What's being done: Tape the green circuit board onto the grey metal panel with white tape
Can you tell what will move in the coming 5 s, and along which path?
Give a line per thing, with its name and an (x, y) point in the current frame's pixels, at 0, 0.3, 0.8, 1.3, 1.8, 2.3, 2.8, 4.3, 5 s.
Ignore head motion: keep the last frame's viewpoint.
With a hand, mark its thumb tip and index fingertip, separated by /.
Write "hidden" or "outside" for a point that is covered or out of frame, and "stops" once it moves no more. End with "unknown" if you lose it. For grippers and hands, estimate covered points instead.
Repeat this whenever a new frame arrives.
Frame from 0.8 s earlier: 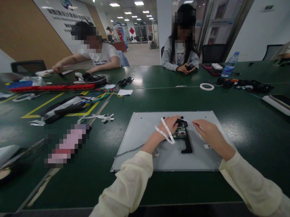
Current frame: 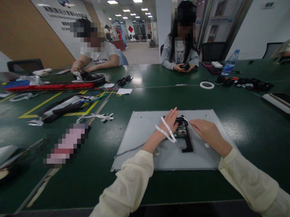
white tape strip: (164, 133) (164, 133) (164, 133) (165, 133) (165, 134) (166, 134) (165, 134) (168, 142) (188, 141)
white tape strip: (169, 128) (169, 128) (169, 129) (169, 128) (169, 129) (170, 129) (169, 129) (169, 134) (149, 135)
left hand: (176, 123)/(180, 112) (177, 123)/(181, 117) (177, 123)/(181, 117) (177, 123)/(181, 118) (177, 123)/(181, 117) (177, 123)/(180, 117) (177, 123)/(179, 113) (176, 120)/(176, 108) (167, 120)/(172, 118)
right hand: (194, 126)/(189, 124) (194, 127)/(190, 125) (194, 128)/(190, 127) (194, 129)/(189, 126) (193, 138)/(188, 126) (193, 142)/(189, 127) (195, 133)/(191, 128) (181, 149)/(178, 137) (199, 134)/(195, 128)

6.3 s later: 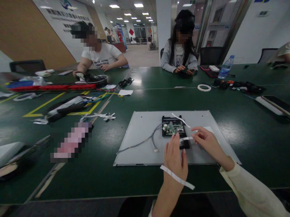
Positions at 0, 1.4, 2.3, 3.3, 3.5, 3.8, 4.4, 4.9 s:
white tape strip: (187, 139) (191, 139) (180, 133) stops
white tape strip: (177, 178) (182, 177) (150, 158) (147, 134) (147, 135) (156, 124) (157, 126) (157, 128)
left hand: (183, 152)/(180, 136) (187, 155)/(185, 141) (159, 135)/(159, 124) (155, 126)/(157, 121) (157, 128)/(158, 123) (155, 134)/(156, 125) (145, 132)/(152, 125) (146, 131)/(158, 122)
right hand: (192, 136)/(191, 132) (198, 137)/(196, 132) (164, 168)/(161, 155) (159, 144)/(155, 144) (160, 144)/(156, 143) (166, 135)/(161, 133) (162, 136)/(159, 134) (160, 138)/(157, 137)

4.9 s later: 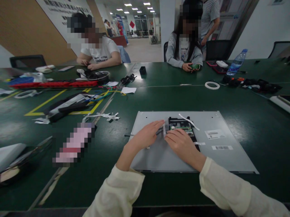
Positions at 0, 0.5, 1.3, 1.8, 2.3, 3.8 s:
grey metal panel: (183, 140) (183, 140) (183, 140) (183, 140) (203, 133) (256, 124)
green circuit board in black frame: (182, 128) (182, 128) (182, 128) (182, 130) (199, 122) (257, 117)
white tape strip: (189, 121) (189, 121) (189, 121) (189, 120) (208, 117) (267, 112)
white tape strip: (199, 143) (199, 143) (199, 143) (198, 142) (214, 136) hidden
white tape strip: (164, 130) (164, 129) (165, 129) (165, 128) (183, 118) (241, 108)
left hand: (153, 134)/(166, 123) (163, 134)/(167, 125) (164, 136)/(167, 125) (161, 127)/(160, 113) (155, 121)/(152, 110) (163, 129)/(163, 118)
right hand: (168, 141)/(165, 140) (168, 143)/(164, 140) (164, 169)/(162, 148) (170, 172)/(162, 151) (181, 149)/(177, 135) (224, 110)/(226, 107)

